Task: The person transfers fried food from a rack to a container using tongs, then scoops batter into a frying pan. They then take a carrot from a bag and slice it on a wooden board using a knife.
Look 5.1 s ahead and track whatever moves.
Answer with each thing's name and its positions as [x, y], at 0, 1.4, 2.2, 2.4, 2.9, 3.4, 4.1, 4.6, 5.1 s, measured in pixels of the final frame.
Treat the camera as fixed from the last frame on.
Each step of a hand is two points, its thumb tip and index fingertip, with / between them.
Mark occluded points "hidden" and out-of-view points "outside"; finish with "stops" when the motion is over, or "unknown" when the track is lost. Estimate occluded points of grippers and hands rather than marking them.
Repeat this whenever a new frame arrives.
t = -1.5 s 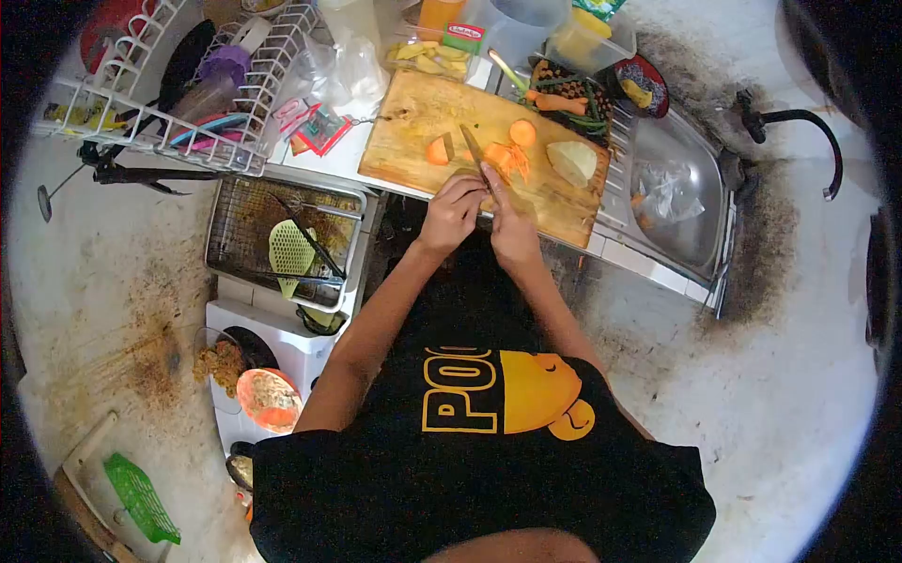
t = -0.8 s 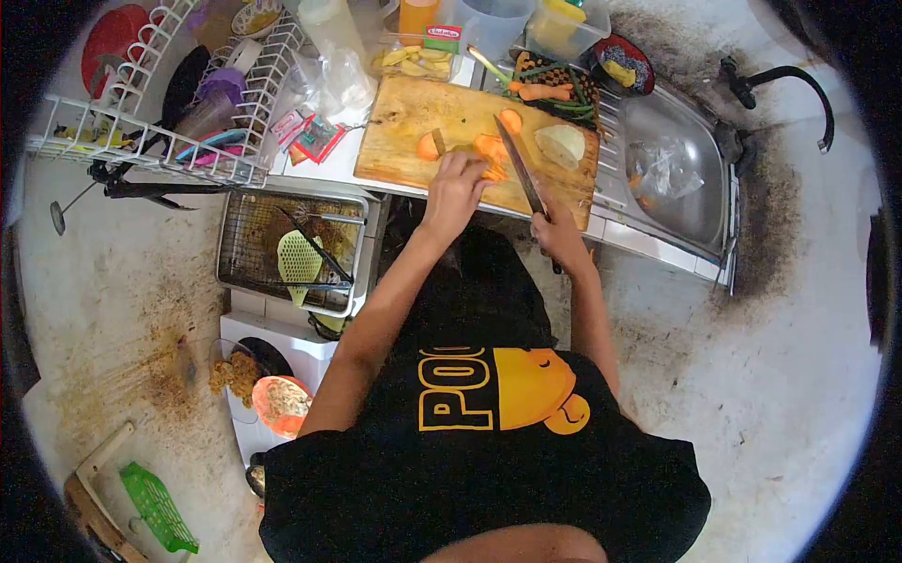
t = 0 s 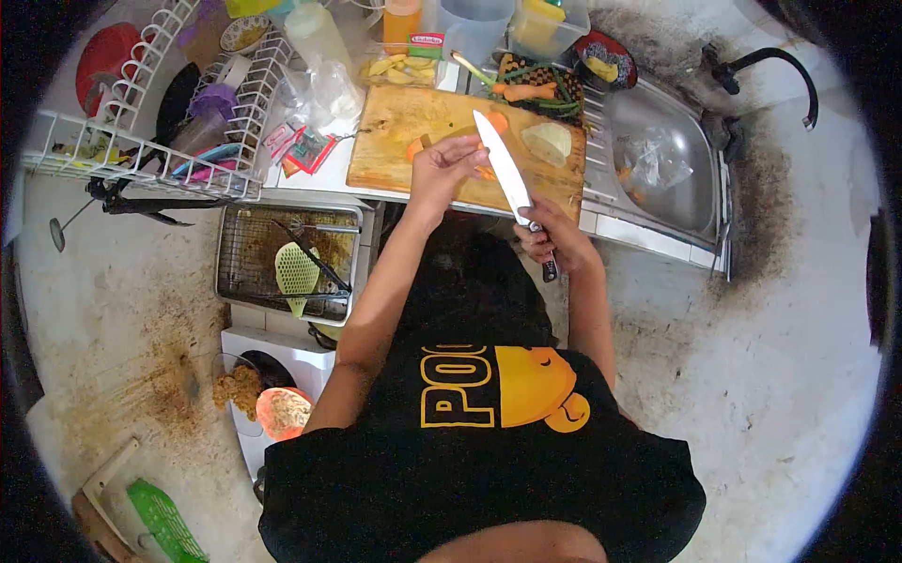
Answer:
kitchen knife with black handle: [513, 186] [553, 202] [507, 219] [501, 215] [509, 187] [507, 203] [482, 180] [477, 180] [474, 172]
thin carrot slice: hidden [480, 143] [464, 169] stops
left hand: [483, 155]/[482, 141] [473, 142]/[472, 135] [463, 182]/[454, 155] [462, 183]/[462, 161] [465, 179]/[460, 163] [453, 186]/[464, 169] [449, 190]/[466, 169] [450, 188]/[459, 173] [448, 187]/[459, 173]
right hand: [521, 212]/[509, 196] [555, 220]/[558, 195] [521, 256]/[517, 215] [513, 245]/[505, 204] [526, 217]/[514, 181] [524, 229]/[510, 190] [501, 217]/[490, 182] [491, 216]/[482, 173] [491, 208]/[476, 167]

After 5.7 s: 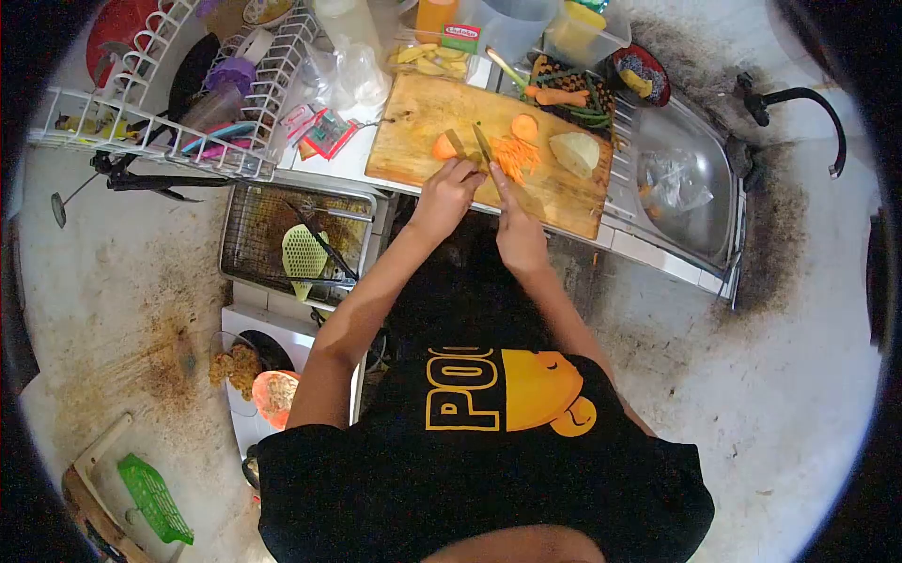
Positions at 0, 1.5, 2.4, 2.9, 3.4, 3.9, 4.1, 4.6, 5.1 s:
kitchen knife with black handle: [496, 173] [485, 169] [505, 170] [565, 212] [528, 218] [564, 220] [575, 220] [559, 223] [531, 233]
thin carrot slice: hidden hidden hidden hidden hidden hidden hidden [503, 155] [502, 181]
left hand: [471, 188]/[481, 176] [470, 185]/[474, 179] [479, 177]/[482, 169] [467, 140]/[475, 125] [500, 151]/[506, 138] [493, 158]/[494, 142] [497, 162]/[497, 148] [497, 159]/[491, 152] [503, 186]/[494, 182]
right hand: [506, 212]/[502, 165] [498, 211]/[493, 161] [507, 178]/[507, 141] [565, 234]/[578, 199] [532, 236]/[533, 200] [567, 230]/[576, 199] [573, 239]/[582, 204] [559, 246]/[567, 210] [540, 267]/[538, 226]

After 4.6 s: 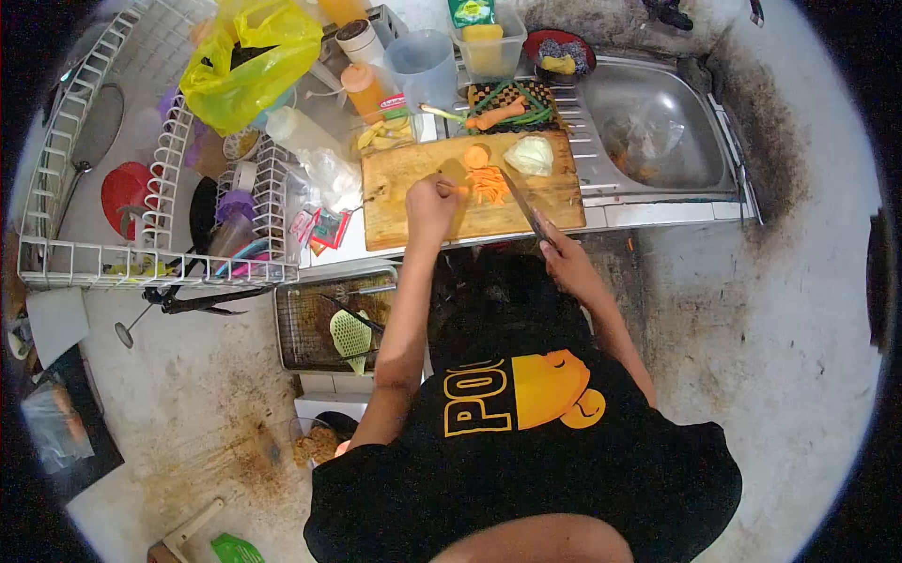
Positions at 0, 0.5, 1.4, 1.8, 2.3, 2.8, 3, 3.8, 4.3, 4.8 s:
kitchen knife with black handle: [536, 225] [513, 245] [490, 223] [485, 223] [482, 220] [492, 234] [512, 209] [485, 223] [477, 219] [468, 206]
thick carrot chunk: [418, 202] [418, 202] [418, 202] [418, 202] [418, 202] [418, 202] [411, 204] [467, 207] stops
thin carrot slice: [462, 190] [474, 212] [472, 213] hidden hidden hidden hidden hidden hidden hidden
left hand: [459, 195]/[452, 192] [476, 215]/[468, 215] [470, 217]/[467, 214] [465, 211]/[463, 213] [468, 214]/[464, 218] [421, 211]/[420, 204] [402, 205]/[387, 196] [463, 212]/[453, 206] [468, 213]/[459, 212] [466, 214]/[458, 213]
right hand: [544, 245]/[538, 211] [535, 270]/[515, 236] [513, 238]/[490, 214] [508, 235]/[484, 211] [506, 236]/[483, 208] [513, 246]/[490, 221] [527, 229]/[507, 196] [497, 238]/[485, 214] [494, 234]/[477, 208] [479, 214]/[464, 192]

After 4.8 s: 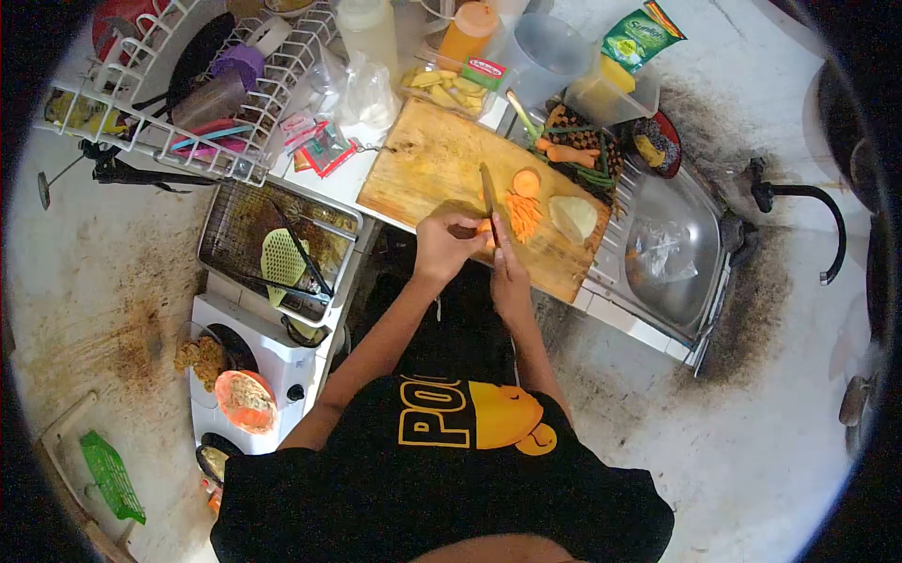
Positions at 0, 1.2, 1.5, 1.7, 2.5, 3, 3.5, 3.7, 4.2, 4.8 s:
kitchen knife with black handle: [495, 232] [506, 269] [507, 266] [508, 259] [515, 260] [529, 253] [511, 263] [509, 262] [511, 263] [501, 253]
thick carrot chunk: [485, 227] [474, 211] [474, 211] [474, 211] [474, 211] [481, 218] [487, 229] [482, 227] [480, 222] [484, 215]
left hand: [485, 235]/[477, 227] [473, 270]/[492, 239] [473, 272]/[495, 240] [471, 271]/[494, 238] [461, 277]/[486, 253] [486, 234]/[487, 204] [489, 226]/[487, 210] [485, 239]/[484, 216] [485, 231]/[478, 213] [486, 220]/[473, 214]
right hand: [500, 247]/[499, 215] [511, 299]/[515, 266] [508, 300]/[513, 267] [509, 300]/[513, 267] [528, 289]/[528, 256] [541, 281]/[540, 251] [515, 290]/[516, 259] [510, 285]/[509, 254] [511, 293]/[514, 262] [508, 283]/[509, 254]

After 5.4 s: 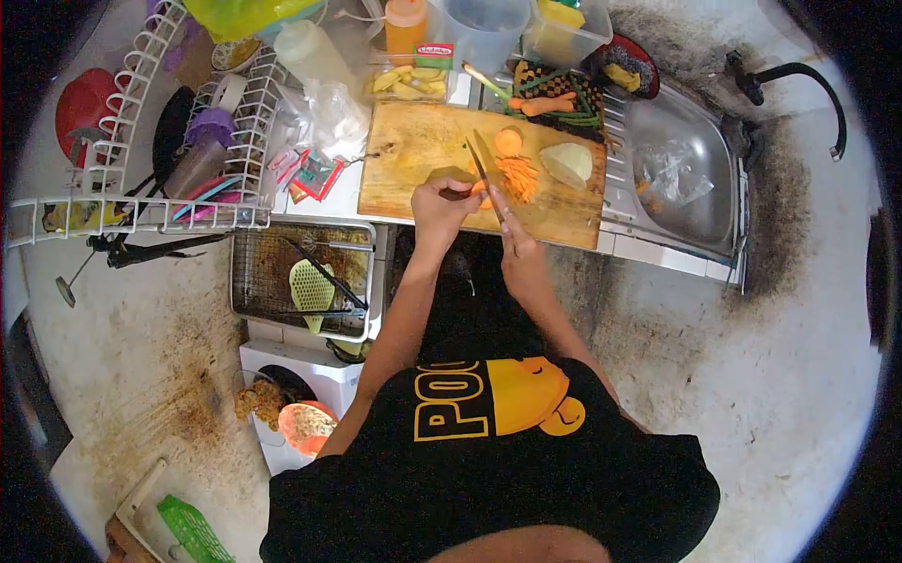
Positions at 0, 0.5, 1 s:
kitchen knife with black handle: [492, 197] [485, 187] [535, 226]
left hand: [481, 196]/[471, 192] [479, 189]/[467, 187] [462, 171]/[452, 166]
right hand: [505, 224]/[496, 190] [493, 204]/[486, 172] [548, 250]/[543, 218]

